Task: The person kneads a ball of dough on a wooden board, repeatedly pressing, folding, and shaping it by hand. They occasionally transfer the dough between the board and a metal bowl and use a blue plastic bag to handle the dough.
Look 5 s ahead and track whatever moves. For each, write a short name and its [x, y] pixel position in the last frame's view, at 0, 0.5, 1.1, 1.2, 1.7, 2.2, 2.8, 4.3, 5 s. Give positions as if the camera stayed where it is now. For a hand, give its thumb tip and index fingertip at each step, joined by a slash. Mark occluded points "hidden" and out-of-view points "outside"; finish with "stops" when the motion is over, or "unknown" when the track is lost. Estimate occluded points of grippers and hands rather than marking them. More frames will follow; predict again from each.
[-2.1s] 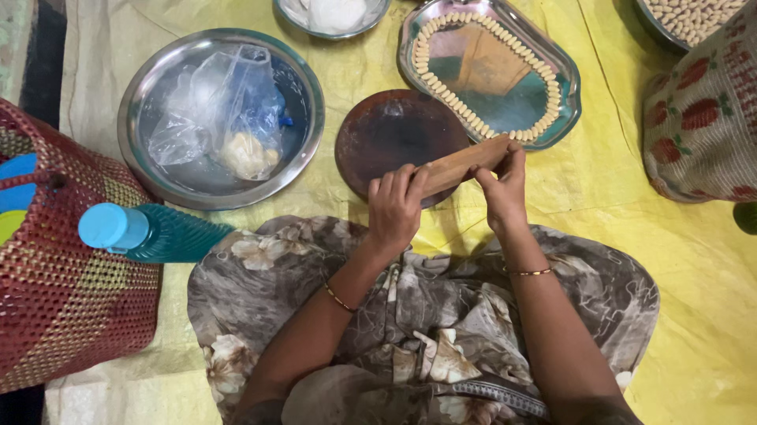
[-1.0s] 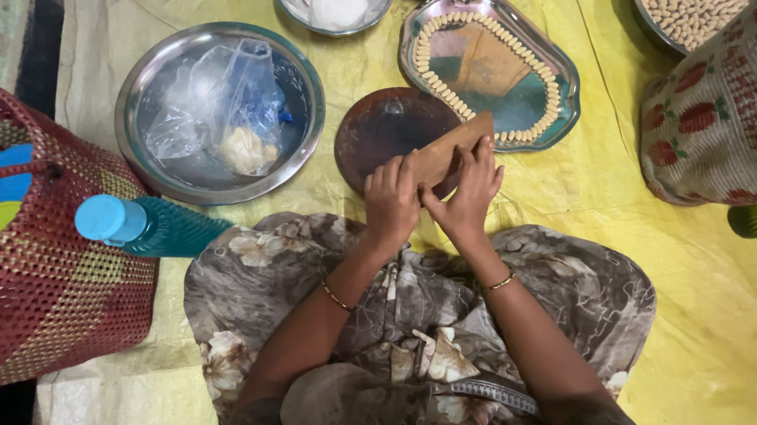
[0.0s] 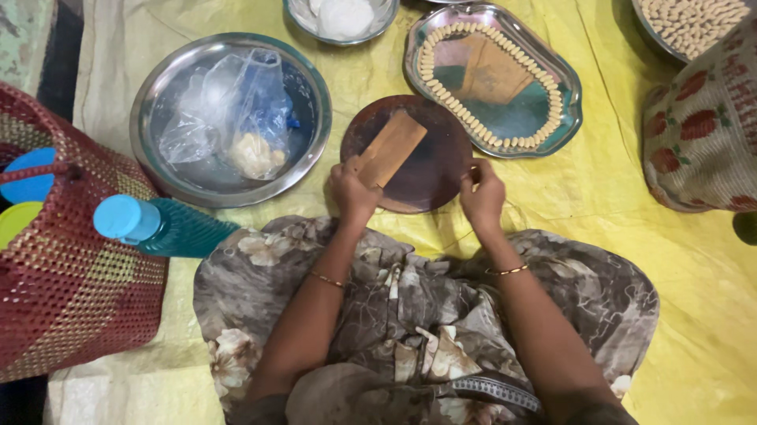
ridged wooden paddle: [387, 153] [400, 168] [405, 174] [405, 174] [405, 174] [405, 174] [405, 174] [526, 203] [518, 206]
blue plastic bag: [267, 110] [267, 110] [267, 110] [267, 110] [267, 110] [271, 94] [278, 91] [435, 161] [413, 162]
clear plastic bag: [225, 111] [225, 111] [225, 111] [225, 111] [204, 129] [210, 135] stops
left hand: [377, 185]/[356, 155] [391, 201]/[373, 166] [323, 99]/[335, 66] [310, 122]/[302, 82] [232, 172]/[226, 173] [272, 134]/[257, 106] [286, 139]/[274, 97] [416, 190]/[436, 159] [391, 174]/[390, 173]
right hand: [466, 175]/[470, 165] [404, 212]/[407, 188] [410, 218]/[412, 191] [410, 219]/[412, 193] [408, 217]/[409, 195] [408, 217]/[409, 195] [408, 218]/[410, 197] [523, 225]/[544, 200] [427, 181]/[418, 172]

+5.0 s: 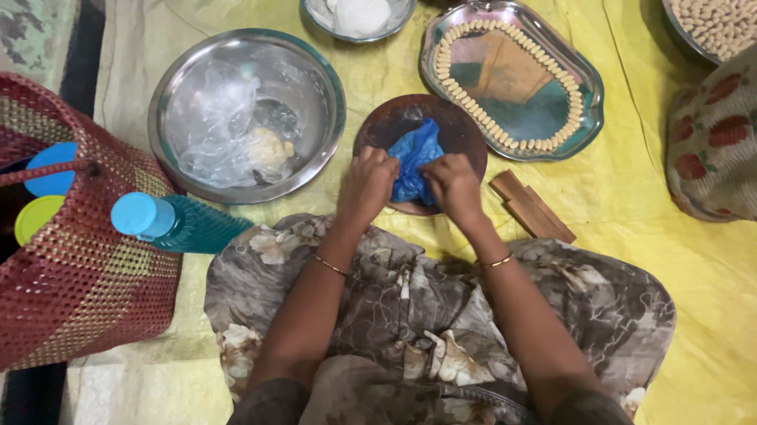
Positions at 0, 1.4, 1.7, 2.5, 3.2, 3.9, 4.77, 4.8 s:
blue plastic bag: [415, 159] [401, 152] [405, 151] [405, 148] [402, 144] [402, 151] [412, 157] [413, 157]
left hand: [397, 171]/[396, 170] [414, 187]/[403, 182] [403, 178]/[403, 176] [402, 154]/[402, 148] [407, 177]/[404, 176] [403, 190]/[398, 187] [413, 196]/[399, 188] [413, 195]/[398, 190]
right hand: [433, 179]/[424, 170] [425, 172]/[425, 170] [435, 165]/[433, 163] [422, 172]/[421, 167] [416, 170]/[413, 165] [424, 170]/[424, 165] [452, 153]/[453, 148] [456, 149]/[459, 145]

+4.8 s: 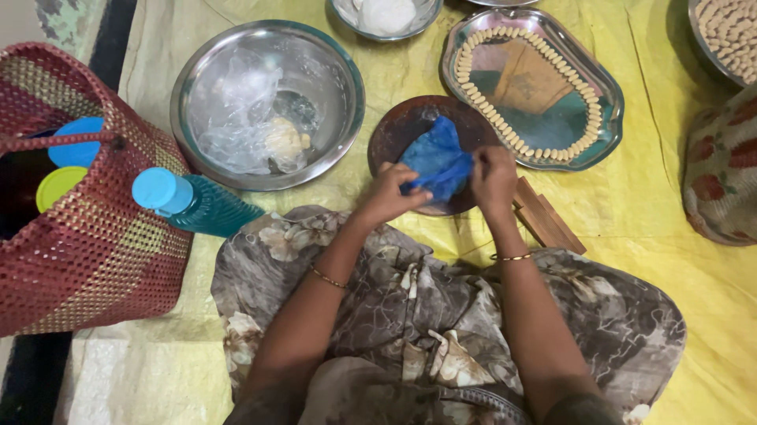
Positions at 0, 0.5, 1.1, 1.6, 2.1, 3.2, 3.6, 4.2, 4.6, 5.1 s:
left hand: [427, 199]/[412, 193] [412, 182]/[412, 198] [412, 178]/[388, 151] [401, 184]/[406, 178] [405, 223]/[405, 165] [403, 218]/[400, 160] [407, 216]/[401, 160] [407, 216]/[403, 158] [407, 215]/[404, 166] [404, 210]/[401, 165]
right hand: [473, 156]/[476, 152] [476, 161]/[465, 146] [499, 157]/[495, 138] [495, 155]/[512, 115] [494, 155]/[493, 142] [421, 187]/[427, 181] [432, 184]/[436, 175] [427, 186]/[419, 179] [431, 186]/[430, 177] [438, 178]/[440, 174]

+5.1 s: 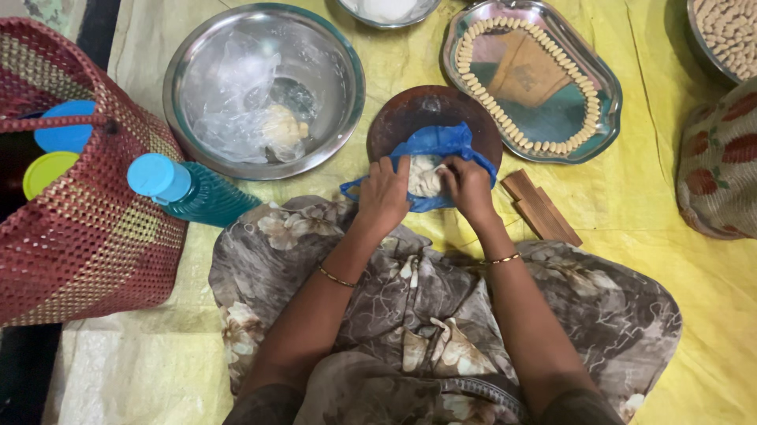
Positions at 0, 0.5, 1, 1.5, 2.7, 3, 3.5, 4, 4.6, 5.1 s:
small dough scrap: hidden hidden hidden [477, 150] [441, 182] [438, 174] [446, 171] [453, 165] [463, 158] [429, 172]
left hand: [406, 201]/[405, 155] [415, 194]/[417, 170] [417, 195]/[419, 168] [420, 186]/[422, 174] [434, 191]/[433, 187] [429, 187]/[427, 181] [425, 188]/[424, 184] [429, 189]/[426, 185] [424, 173]/[423, 172] [422, 169]/[425, 170]
right hand: [442, 170]/[443, 165] [435, 178]/[435, 168] [433, 181]/[434, 174] [475, 149]/[476, 140] [444, 185]/[443, 179] [439, 177]/[441, 171] [444, 175]/[447, 167] [438, 177]/[442, 175] [461, 162]/[458, 159] [430, 175]/[429, 168]

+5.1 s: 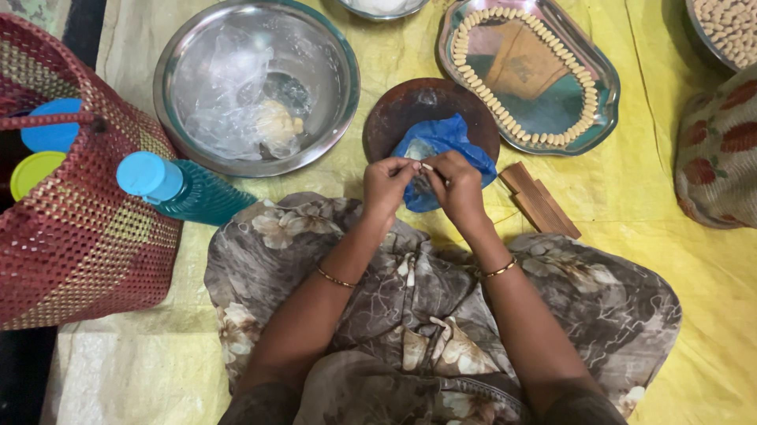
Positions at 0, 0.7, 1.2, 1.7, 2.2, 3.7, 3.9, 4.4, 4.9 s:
blue plastic bag: [440, 151] [440, 151] [440, 151] [440, 151] [440, 151] [443, 158] [445, 156] [442, 157] [440, 170]
large dough ball: [422, 163] [422, 163] [422, 163] [422, 163] [422, 163] [431, 177] [432, 172] [421, 175] [437, 170]
small dough scrap: [425, 166] [427, 171] [387, 141] [322, 116] [325, 121] [310, 110] stops
left hand: [417, 164]/[421, 165] [424, 168]/[427, 169] [395, 146]/[394, 140] [332, 115]/[327, 121] [333, 120]/[331, 115] [378, 173]/[380, 165] [378, 183]/[384, 164] [387, 177]/[383, 146] [402, 182]/[407, 132]
right hand: [425, 170]/[425, 162] [431, 174]/[431, 169] [445, 159]/[438, 160] [458, 171]/[456, 166] [440, 171]/[443, 168] [458, 204]/[461, 159] [463, 192]/[460, 183] [431, 177]/[434, 163] [420, 192]/[437, 135]

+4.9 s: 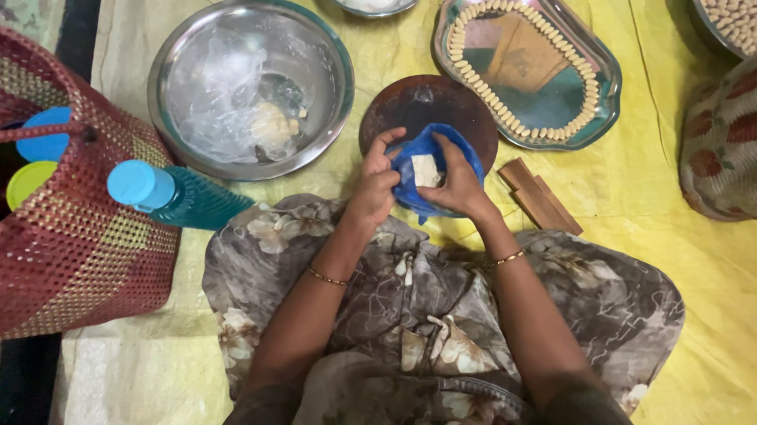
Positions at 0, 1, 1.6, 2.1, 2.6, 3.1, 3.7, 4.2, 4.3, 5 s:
blue plastic bag: [435, 169] [468, 169] [458, 158] [424, 155] [412, 158] [361, 162] stops
large dough ball: [427, 170] [482, 173] [477, 156] [460, 158] [547, 114] [540, 118] [428, 152] [445, 166] [466, 162] [436, 173]
left hand: [400, 181]/[403, 131] [471, 148]/[486, 132] [448, 141]/[446, 142] [390, 150]/[390, 133] [356, 151]/[352, 146] [389, 131]/[378, 115] [357, 124]/[411, 100] [368, 132]/[437, 125] [372, 131]/[443, 121] [381, 133]/[423, 115]
right hand: [418, 190]/[434, 133] [492, 158]/[483, 147] [469, 153]/[472, 134] [469, 163]/[472, 132] [603, 137]/[576, 107] [599, 134]/[568, 102] [482, 144]/[500, 106] [506, 152]/[491, 132] [542, 137]/[508, 118] [460, 162]/[451, 157]

